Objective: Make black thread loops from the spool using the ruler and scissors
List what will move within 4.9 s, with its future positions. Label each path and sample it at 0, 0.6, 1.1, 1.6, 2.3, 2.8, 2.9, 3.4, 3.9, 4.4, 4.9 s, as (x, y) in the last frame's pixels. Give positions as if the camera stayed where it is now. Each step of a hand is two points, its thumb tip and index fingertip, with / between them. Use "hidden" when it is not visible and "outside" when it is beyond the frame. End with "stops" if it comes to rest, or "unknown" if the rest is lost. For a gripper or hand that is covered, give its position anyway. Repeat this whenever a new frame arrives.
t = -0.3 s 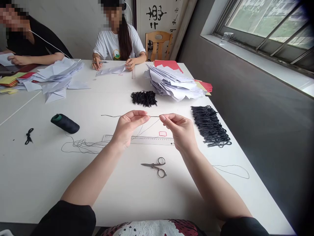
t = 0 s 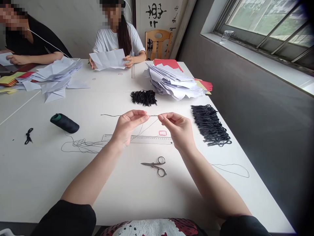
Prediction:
left hand: (150, 116)/(145, 113) (157, 119)/(158, 126) (159, 121)/(159, 129) (156, 120)/(157, 126) (157, 121)/(158, 131) (158, 123)/(158, 131) (158, 123)/(158, 130) (155, 121)/(158, 126) (156, 122)/(154, 132) (157, 122)/(150, 136) (158, 122)/(157, 132)
right hand: (158, 116)/(159, 119) (160, 115)/(160, 119) (158, 116)/(157, 120) (157, 118)/(151, 120) (156, 118)/(154, 123) (155, 119)/(153, 123) (156, 118)/(155, 123) (157, 117)/(152, 120) (156, 119)/(154, 124) stops

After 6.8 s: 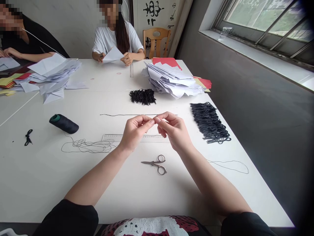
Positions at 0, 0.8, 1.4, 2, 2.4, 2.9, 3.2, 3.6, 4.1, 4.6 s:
thin black thread strand: (154, 121) (164, 117) (161, 121) (168, 133) (165, 131) (170, 121) (164, 131) (159, 132) (163, 128) (168, 132)
left hand: (156, 120)/(154, 126) (153, 122)/(148, 125) (151, 121)/(146, 125) (156, 124)/(155, 116) (167, 131)/(165, 134) (163, 129)/(161, 133) (161, 132)/(158, 136) (161, 131)/(159, 135) (160, 133)/(158, 136) (152, 142)/(155, 135)
right hand: (155, 119)/(156, 122) (191, 102)/(193, 106) (177, 116)/(178, 119) (174, 118)/(177, 122) (166, 120)/(168, 125) (207, 97)/(198, 96) (190, 116)/(188, 118) (159, 132)/(155, 129) (173, 120)/(173, 124) (190, 115)/(190, 119)

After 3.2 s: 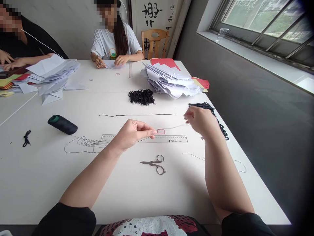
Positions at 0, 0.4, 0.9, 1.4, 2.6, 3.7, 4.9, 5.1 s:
thin black thread strand: (162, 130) (156, 132) (160, 127) (165, 132) (162, 128) (152, 136) (151, 140) (151, 140)
left hand: (158, 132)/(156, 135) (159, 131)/(156, 135) (158, 133)/(156, 135) (150, 142)/(153, 134) (153, 138)/(149, 142) (153, 138)/(149, 140) (154, 143)/(150, 145) (153, 143)/(150, 145)
right hand: (187, 116)/(185, 118) (156, 132)/(152, 129) (170, 120)/(170, 124) (187, 115)/(186, 119) (196, 106)/(195, 110) (166, 169)/(155, 162) (155, 167)/(163, 169) (155, 167)/(163, 170)

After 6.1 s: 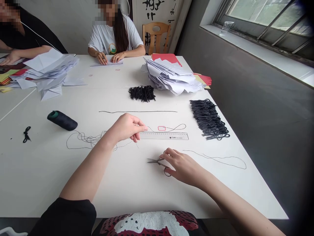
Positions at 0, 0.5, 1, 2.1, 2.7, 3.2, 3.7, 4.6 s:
thin black thread strand: (149, 129) (150, 131) (150, 136) (156, 126) (160, 125) (161, 125) (162, 126) (164, 128)
left hand: (149, 129)/(145, 133) (150, 131)/(146, 134) (153, 138)/(149, 141) (151, 116)/(148, 117) (163, 122)/(162, 123) (164, 124)/(163, 125) (166, 124)/(164, 127) (167, 127)/(167, 129)
right hand: (168, 169)/(161, 160) (166, 165)/(159, 166) (152, 138)/(150, 139) (161, 127)/(163, 131) (158, 130)/(161, 133) (157, 131)/(161, 134) (164, 123)/(162, 126) (164, 124)/(161, 128)

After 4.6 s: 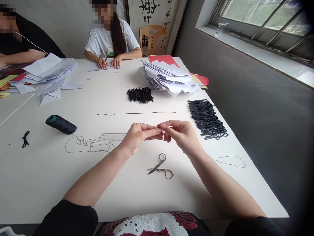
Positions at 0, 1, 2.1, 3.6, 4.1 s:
left hand: (163, 129)/(163, 131) (160, 125)/(154, 132) (160, 127)/(153, 134) (161, 144)/(157, 145) (153, 143)/(150, 146)
right hand: (160, 125)/(158, 130) (170, 117)/(173, 121) (156, 133)/(152, 127) (179, 111)/(183, 117) (179, 103)/(181, 107)

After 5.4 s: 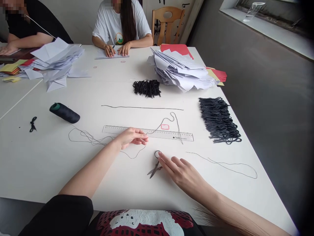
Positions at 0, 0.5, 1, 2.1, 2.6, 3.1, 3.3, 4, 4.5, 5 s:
small metal scissors: (158, 167) (157, 165) (156, 152) (156, 151) (155, 156) (156, 157) (156, 161) (154, 163) stops
thin black thread strand: (156, 130) (154, 131) (153, 131) (154, 130) (154, 130) (154, 130) (154, 131) (154, 131) (148, 141) (147, 139)
left hand: (149, 136)/(146, 139) (149, 137)/(146, 139) (149, 138)/(146, 140) (149, 139)/(147, 140) (149, 139)/(146, 141) (150, 140)/(146, 141) (150, 140)/(146, 141) (150, 142)/(146, 144) (149, 145)/(146, 147) (148, 135)/(146, 142)
right hand: (174, 167)/(160, 159) (165, 161)/(161, 164) (150, 160)/(166, 159) (150, 158)/(163, 160) (162, 160)/(157, 159) (163, 162)/(156, 157) (161, 172)/(160, 160) (159, 151)/(154, 149) (151, 140)/(150, 143) (149, 140)/(148, 141)

